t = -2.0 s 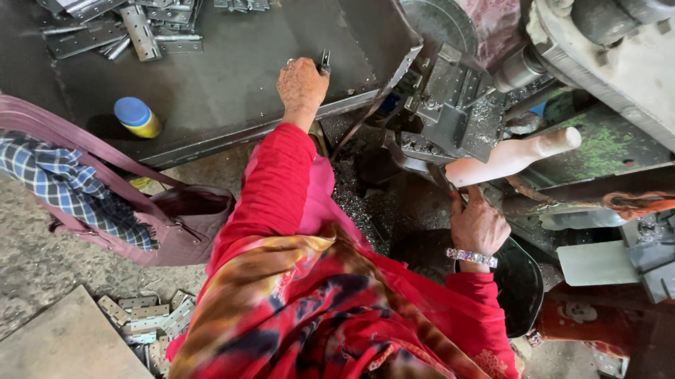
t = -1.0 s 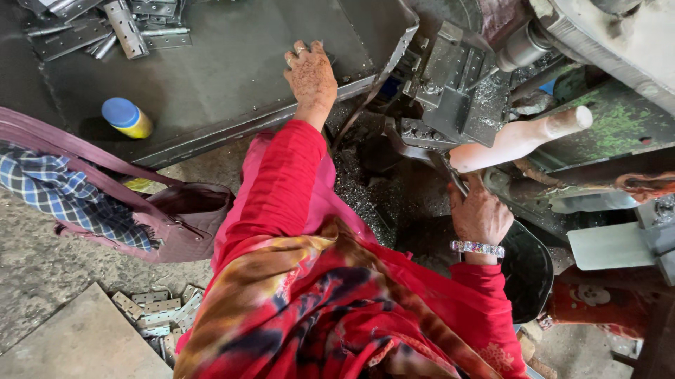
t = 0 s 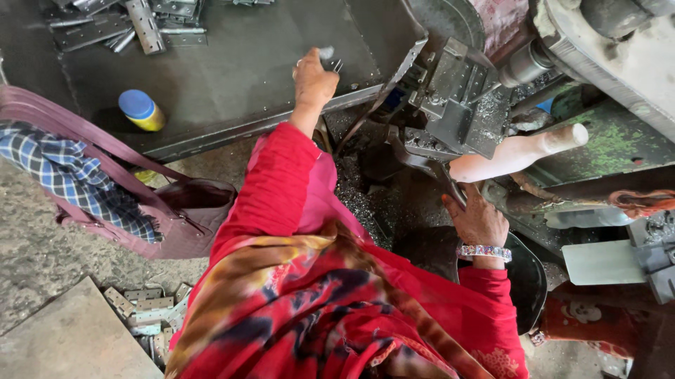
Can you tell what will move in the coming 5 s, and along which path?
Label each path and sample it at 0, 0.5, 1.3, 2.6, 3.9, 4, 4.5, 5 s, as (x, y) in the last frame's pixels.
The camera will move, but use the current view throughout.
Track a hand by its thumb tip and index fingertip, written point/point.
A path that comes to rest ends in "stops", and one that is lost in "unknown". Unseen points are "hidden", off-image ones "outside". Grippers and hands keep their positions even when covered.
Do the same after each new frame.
bent metal machine lever: (444, 177) (461, 208) (461, 208) (463, 191) (442, 197) (445, 195) (443, 195) (433, 200)
steel hinge: (332, 65) (477, 184) (494, 190) (451, 151) (438, 151) (441, 148) (448, 137) (445, 139)
left hand: (330, 74)/(328, 49) (474, 188)/(488, 149) (472, 204)/(476, 182) (445, 156)/(437, 137) (438, 149)/(433, 133) (439, 147)/(435, 133) (442, 135)/(439, 121) (443, 136)/(441, 124)
right hand: (444, 197)/(462, 181) (480, 189)/(475, 178) (498, 199)/(488, 192) (441, 205)/(462, 193) (423, 216)/(445, 209) (424, 215)/(446, 210) (422, 215)/(443, 208) (416, 219)/(436, 217)

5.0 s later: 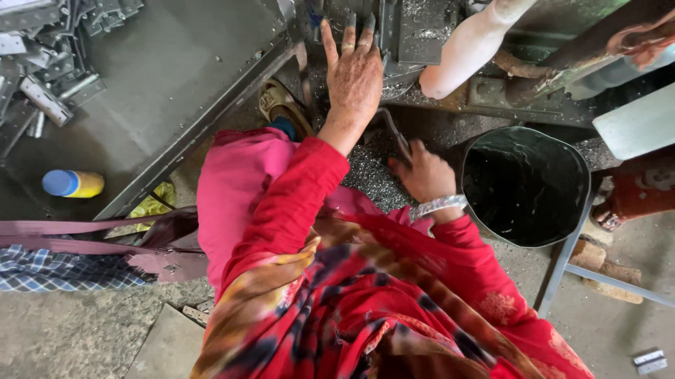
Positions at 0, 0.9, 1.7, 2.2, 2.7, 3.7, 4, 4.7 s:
bent metal machine lever: (397, 135) (396, 142) (395, 123) (396, 114) (393, 109) (396, 128) (393, 133) (395, 125)
steel hinge: (383, 59) hidden (382, 34) (378, 39) (374, 44) (382, 46) hidden hidden
left hand: (377, 57)/(371, 43) (371, 39)/(367, 21) (375, 57)/(373, 28) (389, 24)/outside (372, 76)/(366, 49) (370, 47)/(368, 29) stops
right hand: (392, 160)/(416, 149) (389, 170)/(408, 162) (405, 131)/(427, 105) (403, 104)/(417, 98) (402, 107)/(414, 102) (390, 153)/(412, 140) (389, 156)/(411, 147) (391, 150)/(413, 139)

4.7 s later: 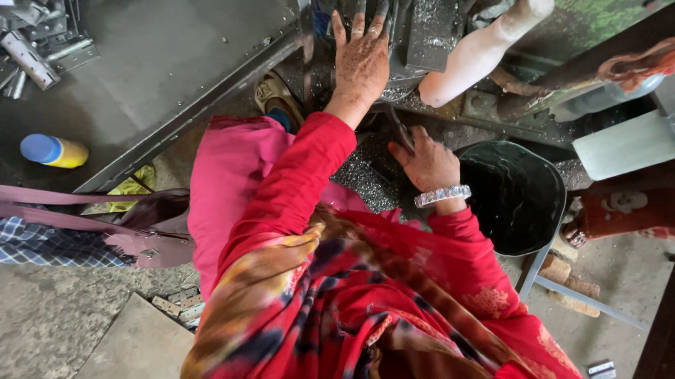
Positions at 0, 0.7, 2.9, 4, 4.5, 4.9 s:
bent metal machine lever: (399, 126) (391, 138) (374, 107) (377, 110) (383, 112) (397, 121)
steel hinge: hidden hidden hidden hidden (170, 41) (189, 46)
left hand: (383, 44)/(383, 26) (382, 29)/(379, 11) unknown
right hand: (392, 149)/(414, 141) (390, 162)/(408, 155) (433, 96)/(429, 94) (421, 93)/(422, 91) (424, 106)/(423, 103) (432, 120)/(430, 116)

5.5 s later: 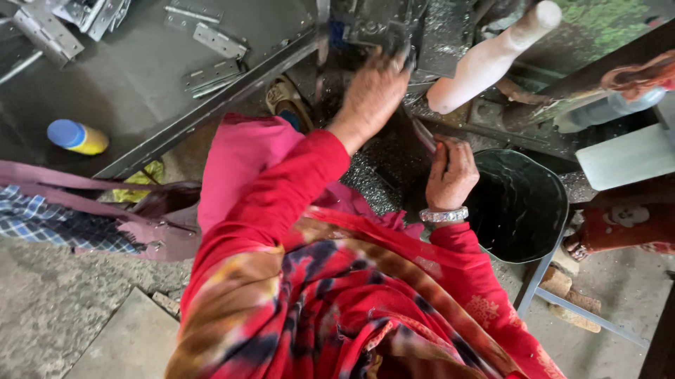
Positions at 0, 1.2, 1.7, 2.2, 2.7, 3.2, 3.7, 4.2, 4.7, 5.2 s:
bent metal machine lever: (421, 131) (404, 144) (403, 138) (401, 147) (401, 147) (395, 151) (395, 146) (406, 121) stops
steel hinge: (405, 58) (399, 45) hidden hidden hidden hidden hidden (403, 44) stops
left hand: (395, 73)/(408, 54) (397, 64)/(391, 49) (398, 51)/(390, 39) (396, 50)/(392, 38) (396, 42)/(391, 28) (393, 47)/(389, 32) (398, 29)/(396, 18) (398, 74)/(394, 45) (416, 37)/(418, 18) (394, 64)/(393, 38)
right hand: (441, 143)/(438, 136) (399, 173)/(416, 165) (400, 163)/(417, 157) (398, 168)/(415, 165) (399, 163)/(416, 158) (393, 172)/(411, 165) (393, 168)/(412, 164) (413, 129)/(432, 109) (414, 121)/(425, 116) (411, 124)/(424, 120)

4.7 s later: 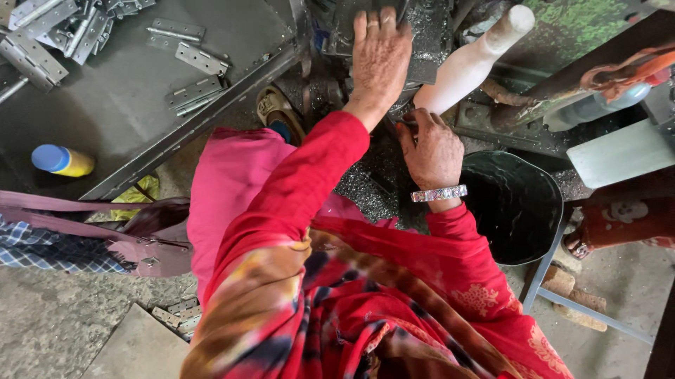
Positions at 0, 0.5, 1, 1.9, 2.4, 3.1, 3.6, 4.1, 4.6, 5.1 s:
bent metal machine lever: (392, 126) (391, 123) (392, 127) (389, 151) (392, 150) (388, 154) (388, 121) (386, 112) stops
steel hinge: (201, 59) (201, 59) (201, 59) (201, 59) (201, 59) (201, 59) (179, 47) (212, 18) (227, 19) (222, 34)
left hand: (398, 43)/(399, 24) (378, 71)/(376, 45) (379, 54)/(374, 35) (376, 64)/(372, 51) (379, 54)/(375, 41) (377, 44)/(375, 31) (227, 55)/(197, 43) (229, 36)/(203, 15) (234, 37)/(228, 28) (229, 41)/(222, 23)
right hand: (399, 127)/(410, 122) (396, 131)/(409, 126) (395, 137)/(409, 130) (381, 175)/(402, 170) (385, 175)/(403, 170) (385, 176)/(401, 170) (405, 118)/(416, 110) (406, 113)/(419, 108) (404, 114)/(418, 109) (400, 119)/(415, 114)

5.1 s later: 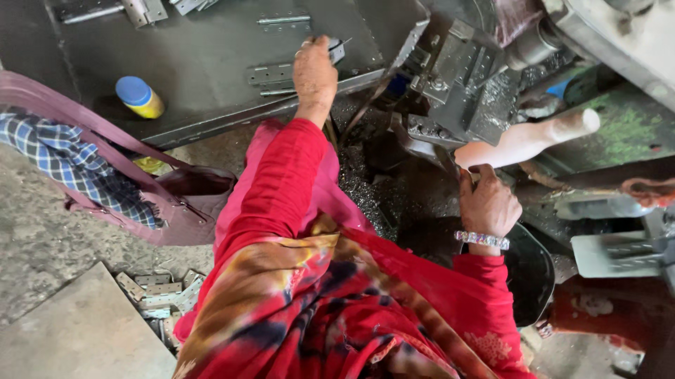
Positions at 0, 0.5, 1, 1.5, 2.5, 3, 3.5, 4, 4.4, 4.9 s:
bent metal machine lever: (447, 162) (466, 170) (470, 175) (448, 187) (447, 185) (443, 187) (451, 180) (468, 171) (478, 168) (466, 171)
steel hinge: (334, 49) (470, 119) (467, 109) hidden hidden hidden hidden (509, 88) (475, 117) (465, 113)
left hand: (326, 55)/(328, 38) (458, 136)/(468, 123) (455, 131)/(461, 111) (458, 117)/(454, 101) (465, 102)/(462, 89) (463, 98)/(462, 89) (461, 125)/(456, 107) (489, 106)/(496, 90) (471, 131)/(477, 112) (452, 134)/(459, 110)
right hand: (463, 173)/(477, 172) (468, 178)/(484, 178) (468, 182)/(486, 183) (443, 209)/(462, 206) (439, 201)/(454, 202) (436, 204)/(452, 203) (459, 193)/(478, 181) (480, 175)/(490, 172) (479, 176)/(487, 175) (471, 180)/(485, 178)

